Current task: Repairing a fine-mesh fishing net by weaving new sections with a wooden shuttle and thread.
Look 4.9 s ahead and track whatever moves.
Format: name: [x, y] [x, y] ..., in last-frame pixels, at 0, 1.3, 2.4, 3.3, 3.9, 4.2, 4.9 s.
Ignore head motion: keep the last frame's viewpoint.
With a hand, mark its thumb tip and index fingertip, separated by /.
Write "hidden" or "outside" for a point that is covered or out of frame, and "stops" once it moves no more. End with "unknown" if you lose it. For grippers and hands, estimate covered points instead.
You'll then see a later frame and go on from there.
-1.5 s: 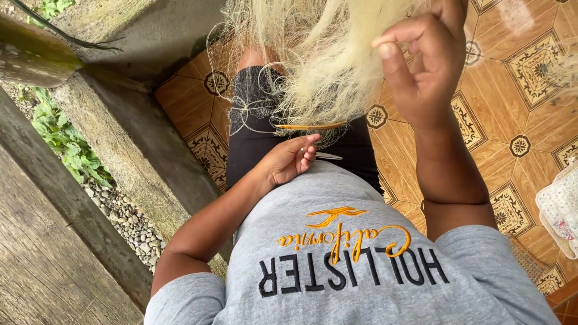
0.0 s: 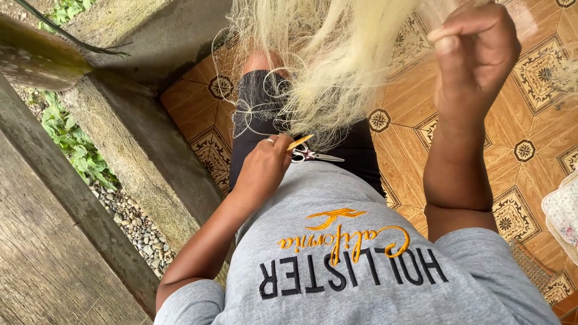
yellow-orange netting shuttle: [291, 146] [290, 58] [298, 47] [301, 49] [294, 51] [286, 59] [274, 73]
pale fine-mesh fishing net: [334, 59] [356, 41] [348, 43] [350, 45] [349, 47] [346, 45] [339, 40]
left hand: [288, 152]/[288, 142] [312, 47]/[318, 51] [317, 35]/[319, 35] [320, 42]/[325, 46] [307, 39]/[316, 44] [301, 48]/[309, 54] [290, 62]/[297, 65]
right hand: [439, 34]/[447, 33] [415, 79]/[433, 62] [440, 43]/[455, 42] [418, 56]/[436, 57] [403, 60]/[414, 54] [401, 66]/[395, 63] [393, 66]/[410, 48]

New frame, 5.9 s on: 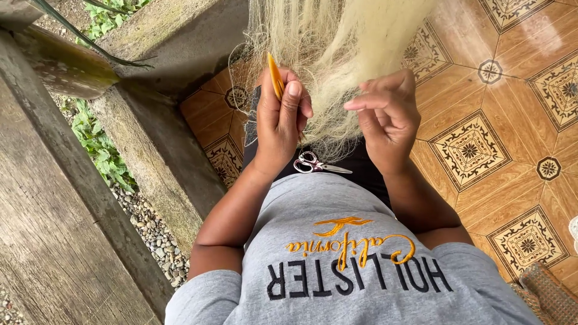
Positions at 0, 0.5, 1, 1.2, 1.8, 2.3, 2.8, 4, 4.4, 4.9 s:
yellow-orange netting shuttle: [280, 91] [299, 94] [303, 86] [309, 85] [311, 77] [277, 77] [298, 116] [304, 115] [305, 119] [301, 126]
left hand: [291, 82]/[300, 86] [310, 86]/[315, 91] [316, 81]/[323, 83] [323, 81]/[327, 83] [324, 69]/[333, 72] [301, 80]/[280, 42] [321, 112]/[328, 89] [348, 123]/[337, 106] [340, 117]/[336, 110] [336, 122]/[332, 116]
right hand: [355, 100]/[350, 109] [356, 105]/[345, 76] [349, 100]/[350, 93] [354, 95]/[353, 91] [358, 99]/[355, 98] [365, 98]/[365, 95] [357, 103]/[354, 102] [352, 104]/[352, 104] [350, 108]/[347, 102] [353, 114]/[347, 114]

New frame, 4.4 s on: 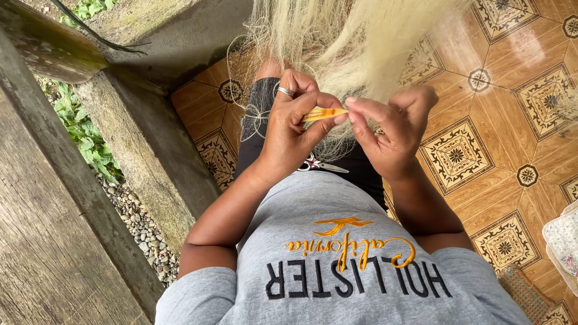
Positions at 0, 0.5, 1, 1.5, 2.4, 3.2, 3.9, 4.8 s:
yellow-orange netting shuttle: [313, 115] [310, 122] [310, 112] [304, 103] [317, 106] stops
small silver scissors: [316, 164] [316, 164] [316, 164] [316, 164] [320, 160] [336, 140] [341, 128] [333, 126]
pale fine-mesh fishing net: [350, 50] [348, 52] [344, 53] [344, 59] [349, 68] [345, 47] [351, 46] [350, 51]
left hand: [344, 114]/[340, 107] [340, 119]/[336, 114] [343, 110]/[340, 106] [328, 97]/[325, 87] [306, 154]/[314, 148] [335, 154]/[332, 123] [340, 139]/[341, 112] [336, 139]/[340, 114]
right hand: [354, 106]/[352, 100] [357, 113]/[351, 113] [351, 107]/[351, 104] [364, 97]/[363, 95] [371, 80]/[371, 81] [379, 86]/[380, 86] [373, 106]/[377, 107] [376, 109]/[380, 108]

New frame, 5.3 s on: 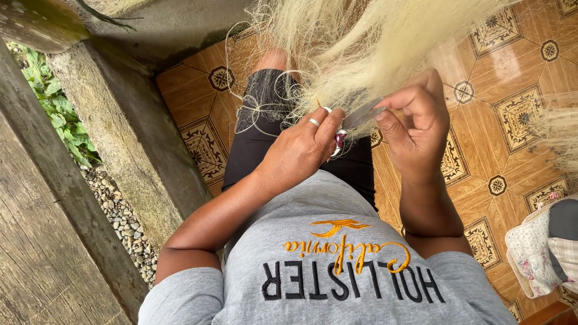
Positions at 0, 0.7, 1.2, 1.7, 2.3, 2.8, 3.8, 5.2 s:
yellow-orange netting shuttle: [318, 103] [318, 103] [328, 124] [312, 126] [303, 158] [343, 144] [341, 81] [289, 91]
small silver scissors: [341, 127] [323, 160] [336, 166] stops
pale fine-mesh fishing net: [357, 47] [358, 62] [358, 62] [360, 61] [360, 59] [369, 59] [380, 57] [364, 47]
left hand: [334, 137]/[341, 113] [306, 157]/[316, 149] [333, 125]/[317, 135] [314, 117]/[314, 129] [296, 163]/[290, 161] [342, 159]/[344, 151] [342, 95]/[335, 92] [307, 90]/[304, 90]
right hand: [377, 111]/[381, 110] [398, 92]/[405, 93] [390, 94]/[394, 94] [401, 84]/[413, 70] [456, 84]/[498, 72] [461, 126]/[493, 109] [437, 113]/[467, 110] [474, 108]/[482, 95]

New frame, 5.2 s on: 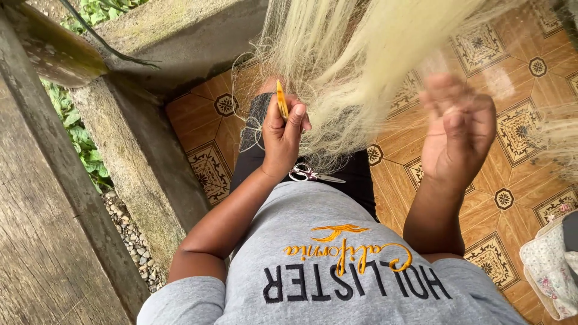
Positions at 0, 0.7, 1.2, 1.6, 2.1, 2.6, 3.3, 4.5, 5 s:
yellow-orange netting shuttle: [284, 107] [281, 114] [259, 111] [264, 107] [263, 102] [349, 125] [334, 121] [328, 200] [318, 110]
pale fine-mesh fishing net: [350, 68] [363, 52] [356, 61] [351, 65] [350, 65] [350, 65] [358, 65] [358, 72] [354, 66]
left hand: [303, 107]/[301, 107] [296, 110]/[298, 114] [271, 107]/[276, 112] [278, 106]/[281, 111] [283, 105]/[287, 100] [375, 162]/[351, 92] [358, 140]/[354, 125] [367, 203]/[368, 201] [341, 95]/[358, 99]
right hand: [452, 115]/[458, 104] [396, 112]/[436, 109] [364, 111]/[377, 113] [360, 111]/[367, 112] [367, 113]/[365, 111] [360, 117]/[362, 118] [416, 134]/[441, 112] [406, 131]/[425, 114] [426, 121]/[458, 110]

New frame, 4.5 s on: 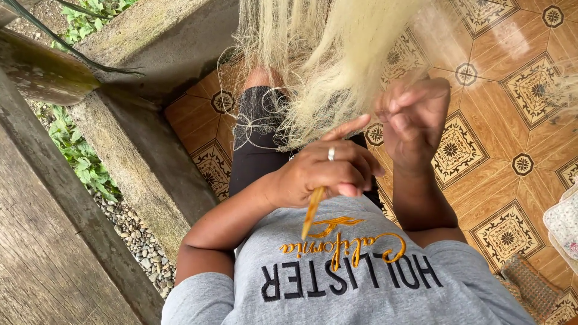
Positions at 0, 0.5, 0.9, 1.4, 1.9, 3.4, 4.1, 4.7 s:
yellow-orange netting shuttle: [316, 197] [298, 103] [343, 102] [351, 104] [290, 102] [267, 108] [272, 127] [340, 106]
left hand: [354, 197]/[358, 194] [320, 86]/[339, 87] [360, 101]/[371, 85] [369, 106]/[366, 105] [327, 94]/[325, 93] [300, 107]/[297, 110] [277, 123]/[312, 147] [357, 109]/[352, 84]
right hand: [393, 115]/[411, 96] [413, 103]/[445, 88] [427, 135]/[460, 134] [433, 128]/[468, 128] [389, 93]/[398, 105] [407, 114]/[422, 115] [398, 128]/[407, 132] [409, 143]/[422, 146]

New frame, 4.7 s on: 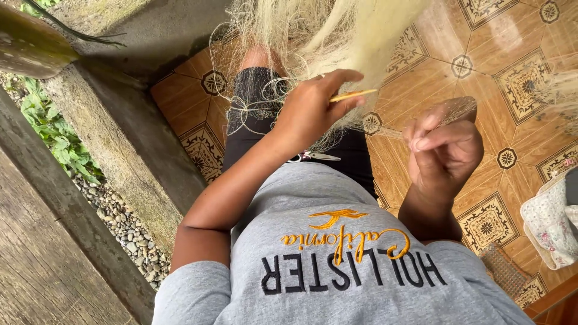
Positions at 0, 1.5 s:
yellow-orange netting shuttle: [343, 97] [265, 134]
left hand: [362, 100]/[357, 73] [281, 105]/[280, 108]
right hand: [416, 139]/[429, 143] [378, 87]/[362, 100]

